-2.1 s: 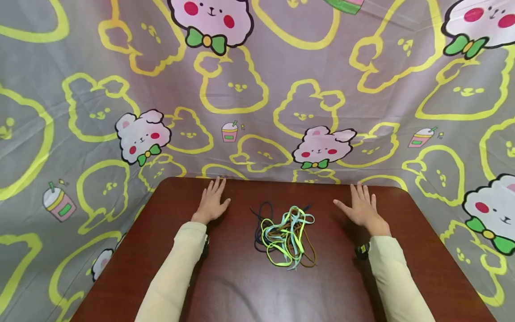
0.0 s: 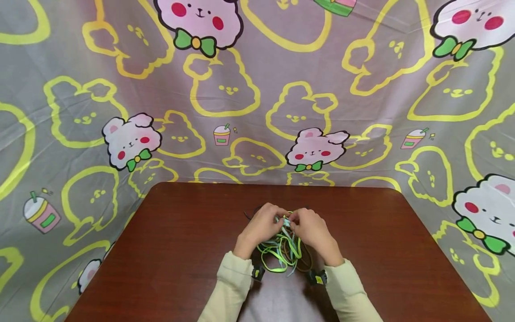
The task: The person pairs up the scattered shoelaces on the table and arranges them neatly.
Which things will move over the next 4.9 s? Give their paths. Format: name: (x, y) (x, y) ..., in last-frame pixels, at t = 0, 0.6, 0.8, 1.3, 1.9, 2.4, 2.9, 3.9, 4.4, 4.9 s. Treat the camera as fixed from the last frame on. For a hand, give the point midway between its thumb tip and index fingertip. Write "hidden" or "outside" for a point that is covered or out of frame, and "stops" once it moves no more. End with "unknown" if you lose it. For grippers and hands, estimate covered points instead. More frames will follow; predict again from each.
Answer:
light blue shoelace: (286, 222) (284, 212) (282, 209) (283, 208) (285, 204) (283, 200) (283, 193) (279, 199) (277, 204) (275, 208)
left hand: (287, 218) (279, 212) (274, 209) (271, 208) (259, 204) (249, 199) (242, 193) (208, 202) (198, 202) (196, 201)
right hand: (289, 224) (293, 217) (296, 216) (306, 213) (323, 208) (335, 202) (342, 194) (359, 195) (359, 199) (354, 204)

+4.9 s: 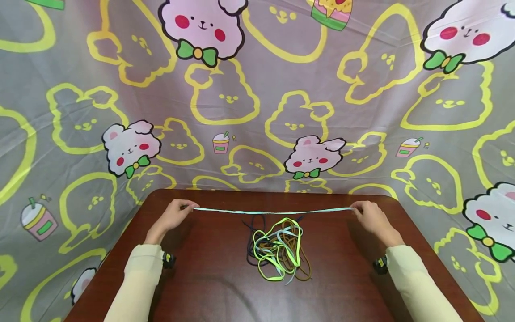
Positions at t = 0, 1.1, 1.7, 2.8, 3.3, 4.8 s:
light blue shoelace: (282, 233) (282, 233) (282, 233) (282, 233) (282, 233) (291, 221)
left hand: (195, 207) (196, 201) (198, 204) (236, 185) (276, 202) (293, 217)
right hand: (351, 209) (351, 206) (352, 212) (311, 218) (299, 232) (293, 221)

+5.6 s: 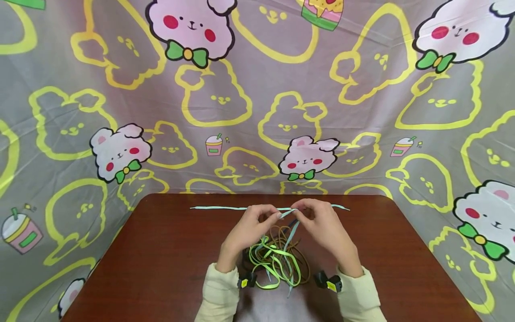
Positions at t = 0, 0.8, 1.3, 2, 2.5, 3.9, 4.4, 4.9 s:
light blue shoelace: (286, 213) (288, 205) (287, 200) (287, 197) (287, 197) (282, 198) (280, 196) (278, 195)
left hand: (281, 218) (263, 210) (252, 202) (240, 195) (231, 194) (206, 192) (194, 185) (188, 189)
right hand: (292, 212) (311, 205) (316, 203) (327, 201) (336, 200) (353, 199) (361, 199) (364, 197)

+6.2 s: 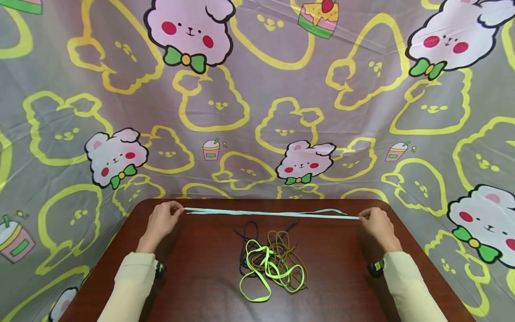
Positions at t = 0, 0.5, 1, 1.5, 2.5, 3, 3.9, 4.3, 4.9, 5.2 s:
dark navy shoelace: (246, 232) (246, 232) (246, 232) (246, 232) (246, 232) (246, 232) (246, 232) (256, 232) (276, 221) (276, 215)
left hand: (182, 210) (181, 212) (183, 215) (186, 213) (187, 213) (197, 200) (263, 212) (264, 214) (281, 228) (266, 229)
right hand: (359, 218) (354, 222) (351, 221) (351, 218) (349, 219) (328, 213) (291, 239) (289, 237) (279, 221) (295, 209)

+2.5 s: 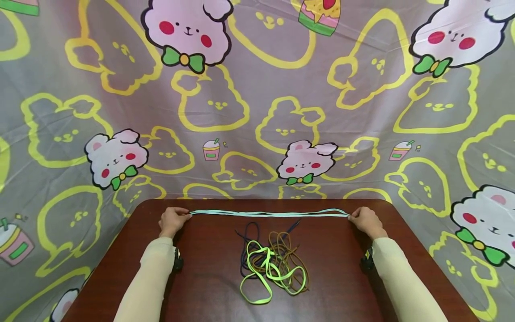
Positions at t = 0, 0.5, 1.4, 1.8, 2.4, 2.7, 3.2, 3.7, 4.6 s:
dark navy shoelace: (247, 233) (247, 233) (247, 233) (256, 234) (274, 226) (274, 221) (284, 213) (281, 210) (278, 203)
left hand: (188, 213) (197, 200) (263, 213) (264, 215) (282, 230) (267, 231) (241, 222) (223, 215) (192, 199)
right hand: (352, 220) (330, 213) (292, 240) (291, 238) (280, 223) (296, 212) (334, 201) (350, 198) (376, 194)

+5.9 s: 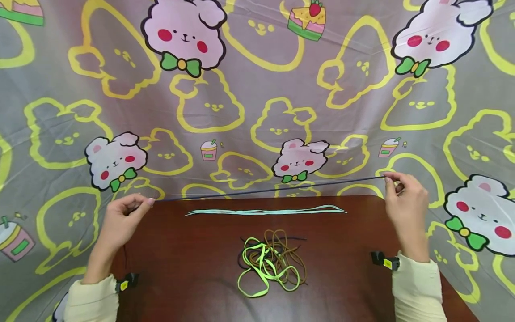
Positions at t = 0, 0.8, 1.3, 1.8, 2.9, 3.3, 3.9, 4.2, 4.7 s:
dark navy shoelace: (269, 191) (265, 194) (267, 202) (267, 209) (266, 224) stops
left hand: (150, 205) (128, 210) (137, 213) (144, 218) (153, 226) (156, 222) (152, 225) (152, 224) (161, 217)
right hand: (389, 176) (399, 181) (401, 191) (395, 202) (384, 216) (382, 215) (378, 215) (377, 216) (336, 211)

